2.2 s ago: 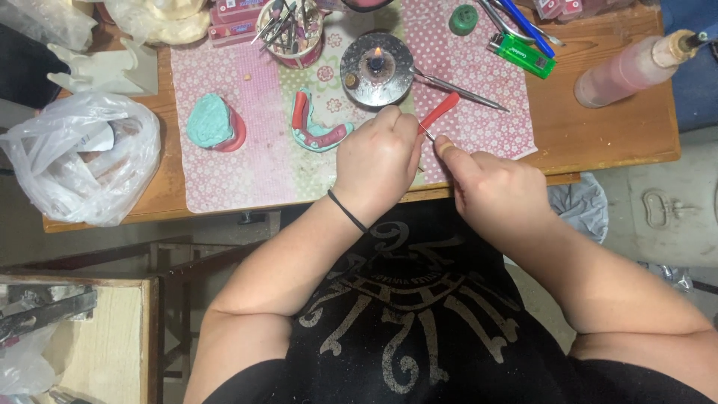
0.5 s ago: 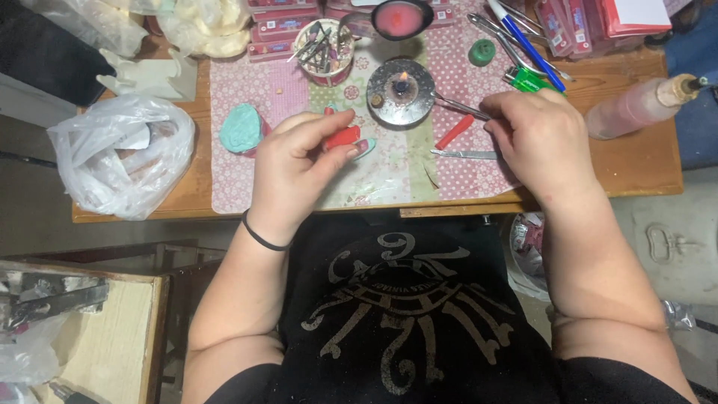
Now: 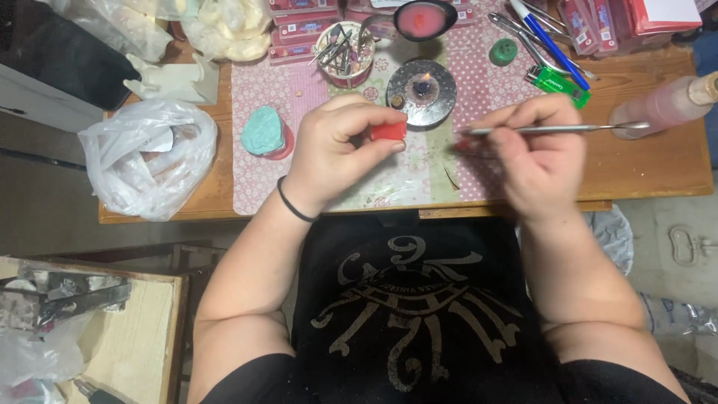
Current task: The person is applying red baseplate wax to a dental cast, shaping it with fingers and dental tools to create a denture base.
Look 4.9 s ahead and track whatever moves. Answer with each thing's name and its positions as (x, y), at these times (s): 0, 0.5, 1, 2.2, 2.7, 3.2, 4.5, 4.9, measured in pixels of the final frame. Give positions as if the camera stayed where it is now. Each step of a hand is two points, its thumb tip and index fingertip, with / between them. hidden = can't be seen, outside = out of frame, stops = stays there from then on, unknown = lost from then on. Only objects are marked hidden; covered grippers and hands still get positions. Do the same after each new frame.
short red wax block: (388, 131) (384, 143) (388, 148) (429, 72) (415, 71) (424, 72) (415, 76) (436, 72)
metal wax spatula: (550, 129) (479, 143) (473, 156) (509, 73) (494, 78) (500, 76) (492, 72) (511, 73)
left hand: (402, 141)/(401, 122) (403, 151)/(399, 129) (402, 156)/(399, 137) (367, 116)/(359, 99) (367, 117)/(358, 100) (368, 117)/(360, 104) stops
right hand: (496, 123)/(513, 122) (443, 138)/(462, 137) (429, 151)/(449, 149) (474, 75)/(499, 67) (461, 73)/(482, 74) (479, 65)/(499, 76) (464, 77)/(486, 63) (486, 73)/(510, 66)

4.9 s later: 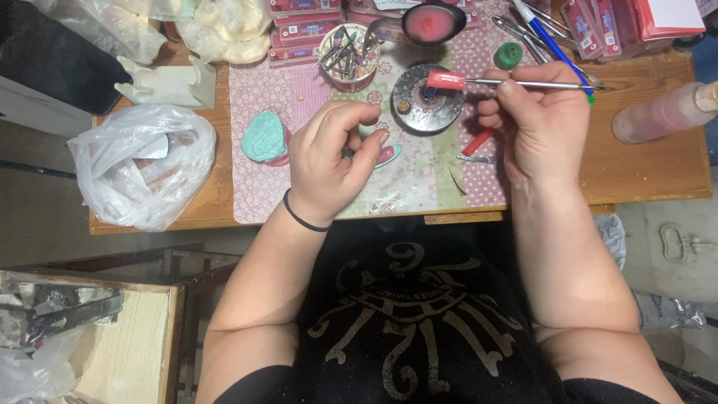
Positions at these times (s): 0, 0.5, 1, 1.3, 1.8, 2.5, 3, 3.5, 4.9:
short red wax block: (445, 80) (433, 78) (422, 137) (408, 147) (391, 140) (408, 148) (415, 162) (422, 168) (420, 160)
metal wax spatula: (527, 84) (516, 87) (505, 132) (486, 136) (530, 129) (543, 117) (550, 119) stops
left hand: (380, 128)/(372, 117) (379, 127)/(373, 116) (416, 168)/(400, 110) (411, 158)/(408, 121) (403, 156)/(398, 131) (411, 157)/(407, 135) (420, 168)/(420, 146) (426, 173)/(425, 155) (424, 164)/(427, 140)
right hand: (498, 82)/(522, 76) (490, 78)/(509, 84) (492, 130)/(499, 128) (477, 137)/(476, 132) (518, 126)/(515, 128) (543, 120)/(550, 112) (421, 171)/(420, 144) (428, 168)/(425, 151) (428, 173)/(430, 142)

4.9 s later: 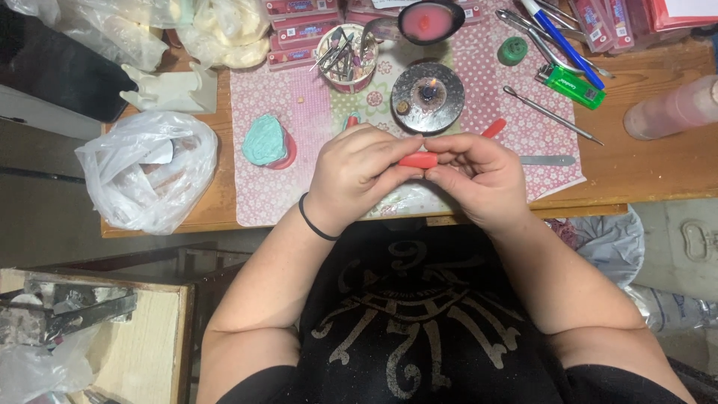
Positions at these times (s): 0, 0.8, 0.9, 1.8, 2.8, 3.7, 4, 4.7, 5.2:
short red wax block: (418, 160) (413, 178) (414, 179) (422, 168) (423, 170) (421, 168) (411, 159) (442, 83) (374, 167)
teal U-shaped dental cast: (350, 123) (350, 123) (350, 123) (350, 123) (350, 123) (350, 123) (350, 123) (350, 123) (341, 169)
left hand: (421, 165)/(423, 140) (425, 180)/(424, 167) (424, 181)/(422, 168) (422, 174)/(418, 152) (425, 174)/(420, 162) (420, 170)/(420, 159) (410, 162)/(407, 149) (337, 174)/(340, 129) (364, 177)/(359, 140)
right hand: (428, 174)/(429, 141) (431, 182)/(429, 164) (430, 182)/(427, 165) (430, 175)/(431, 157) (426, 176)/(427, 159) (429, 175)/(428, 159) (417, 157)/(421, 146) (449, 93)/(455, 76) (382, 170)/(382, 161)

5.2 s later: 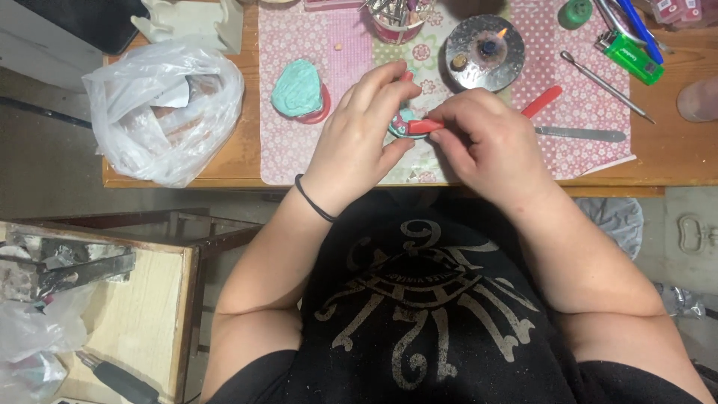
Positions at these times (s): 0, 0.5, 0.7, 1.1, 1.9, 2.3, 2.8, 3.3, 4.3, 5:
short red wax block: (424, 127) (422, 130) (420, 130) (420, 128) (421, 128) (421, 129) (420, 129) (421, 129) (425, 127) (419, 98)
long red wax strip: (541, 102) (541, 102) (541, 102) (541, 102) (541, 102) (541, 102) (541, 102) (538, 104) (532, 108) (516, 124)
teal U-shaped dental cast: (404, 121) (402, 110) (403, 106) (407, 106) (405, 106) (404, 104) (402, 105) (408, 103) (408, 124) (402, 112)
left hand: (409, 139)/(414, 93) (423, 138)/(417, 127) (424, 139)/(417, 127) (427, 131)/(419, 121) (425, 134)/(418, 124) (426, 131)/(419, 121) (423, 135)/(415, 119) (425, 136)/(414, 124) (409, 145)/(402, 70) (421, 135)/(384, 66)
right hand: (432, 131)/(434, 121) (432, 135)/(431, 121) (428, 136)/(427, 119) (427, 132)/(427, 118) (423, 132)/(422, 122) (423, 132)/(421, 122) (428, 134)/(427, 116) (429, 136)/(431, 124) (556, 103)/(550, 83) (533, 123)/(529, 116)

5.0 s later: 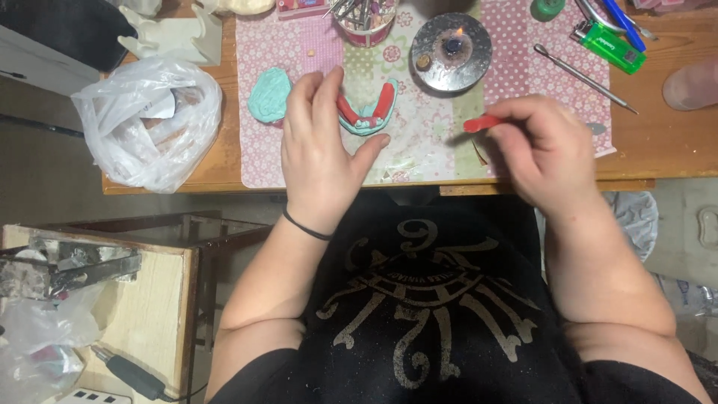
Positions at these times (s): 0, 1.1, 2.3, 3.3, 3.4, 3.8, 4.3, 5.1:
flat steel scalpel: (597, 128) (554, 116) (521, 126) (526, 124) (526, 124) (515, 130) (511, 144) (704, 116)
left hand: (385, 138)/(341, 73) (475, 120)/(460, 124) (473, 122)/(469, 118) (474, 123)/(469, 121) (474, 123)/(469, 121) (473, 122)/(468, 121) (467, 123)/(465, 126) (457, 107)/(458, 127)
right hand: (495, 122)/(492, 115) (565, 138)/(562, 120) (517, 146)/(509, 142) (511, 153)/(506, 145) (513, 152)/(504, 141) (513, 156)/(496, 132) (509, 158)/(508, 146) (501, 110)/(509, 103)

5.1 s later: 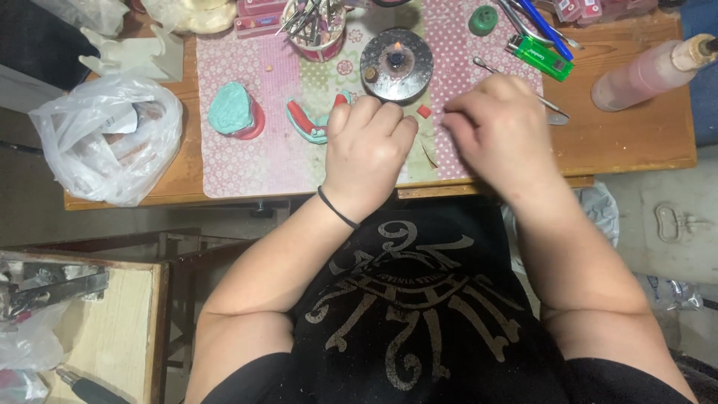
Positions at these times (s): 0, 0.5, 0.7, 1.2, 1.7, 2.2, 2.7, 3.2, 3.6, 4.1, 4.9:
small red wax bit: (424, 111) (419, 135) (418, 142) (423, 155) (428, 167) (434, 165) (429, 162) (424, 161) (410, 145) (406, 48) (321, 130)
left hand: (400, 113)/(402, 131) (420, 141)/(421, 119) (419, 146)/(421, 129) (420, 168)/(419, 152) (425, 166)/(427, 157) (428, 163)/(429, 159) (428, 161)/(428, 155) (423, 160)/(424, 157) (406, 149)/(410, 137) (327, 151)/(288, 89) (329, 145)/(279, 80)
right hand: (446, 116)/(453, 109) (422, 137)/(416, 133) (420, 141)/(414, 136) (413, 156)/(412, 147) (419, 165)/(421, 151) (423, 163)/(425, 151) (418, 164)/(422, 152) (420, 161)/(418, 152) (409, 143)/(406, 130) (403, 55)/(407, 34) (324, 134)/(325, 126)

